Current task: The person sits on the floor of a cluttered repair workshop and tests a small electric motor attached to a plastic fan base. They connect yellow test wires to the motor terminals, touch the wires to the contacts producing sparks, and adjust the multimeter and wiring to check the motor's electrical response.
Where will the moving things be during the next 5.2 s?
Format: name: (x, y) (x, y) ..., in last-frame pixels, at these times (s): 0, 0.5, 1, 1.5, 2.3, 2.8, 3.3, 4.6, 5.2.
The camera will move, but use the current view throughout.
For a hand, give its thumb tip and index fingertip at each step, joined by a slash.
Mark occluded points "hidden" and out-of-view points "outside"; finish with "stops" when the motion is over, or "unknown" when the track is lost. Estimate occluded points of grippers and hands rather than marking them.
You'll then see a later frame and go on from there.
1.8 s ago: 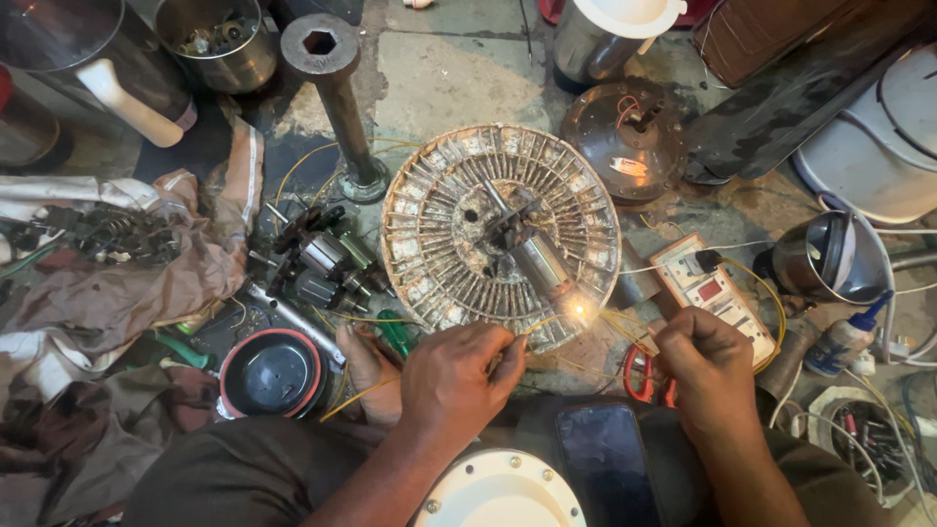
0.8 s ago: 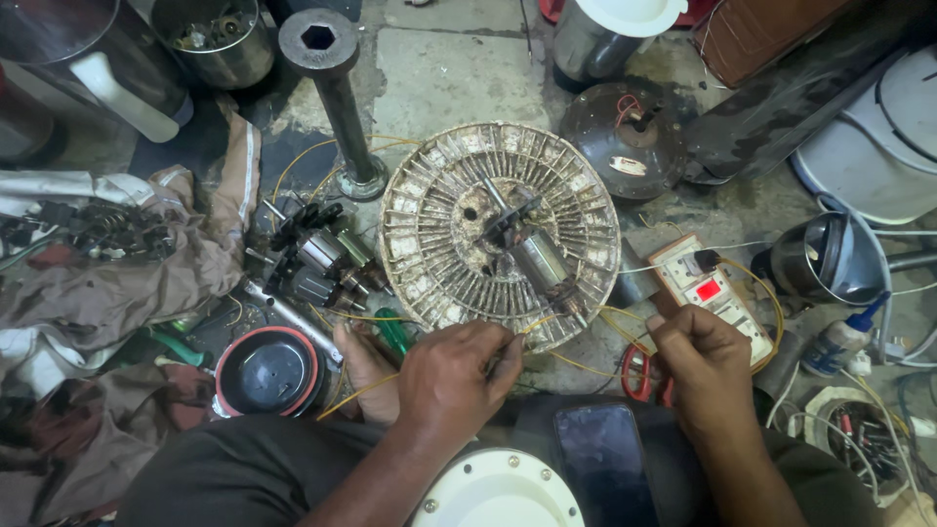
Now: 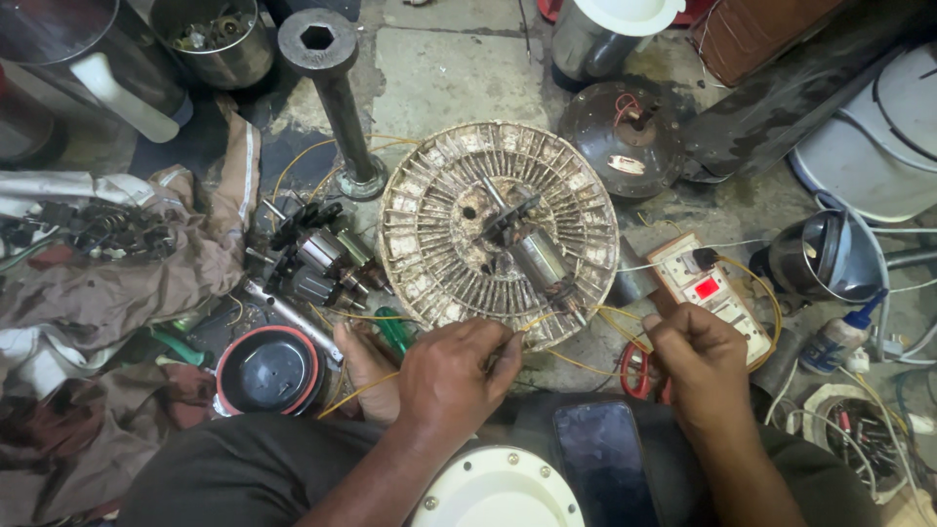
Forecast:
yellow test wire: (527, 325) (531, 336) (526, 313) (531, 309) (532, 313) (506, 279) (507, 282) (534, 317) (534, 312)
yellow test wire: (624, 312) (625, 311) (624, 306) (618, 300) (630, 310) (629, 332) (630, 304) stops
left hand: (515, 343)/(502, 348) (521, 345)/(505, 353) (515, 337)/(496, 346) (521, 328)/(501, 341) (523, 333)/(504, 342) (496, 300)/(482, 309) (497, 305)/(481, 315) (523, 336)/(506, 342) (525, 328)/(504, 339)

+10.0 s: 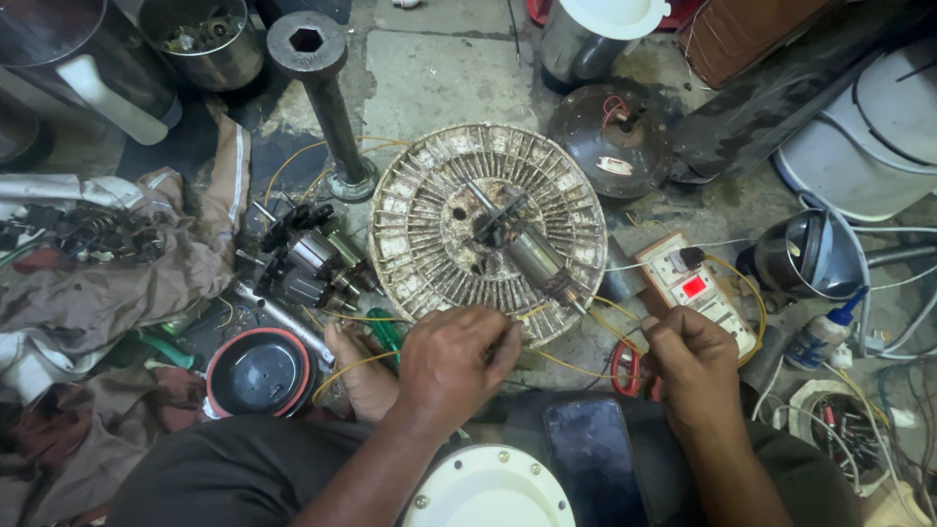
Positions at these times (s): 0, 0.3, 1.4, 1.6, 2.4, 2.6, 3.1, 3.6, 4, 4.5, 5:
left hand: (516, 331)/(498, 340) (519, 333)/(499, 344) (520, 329)/(499, 337) (520, 329)/(500, 337) (520, 332)/(500, 340) (520, 330)/(499, 341) (521, 330)/(500, 338) (518, 324)/(500, 332) (514, 319)/(498, 326) (510, 329)/(497, 331) (499, 326)/(495, 317)

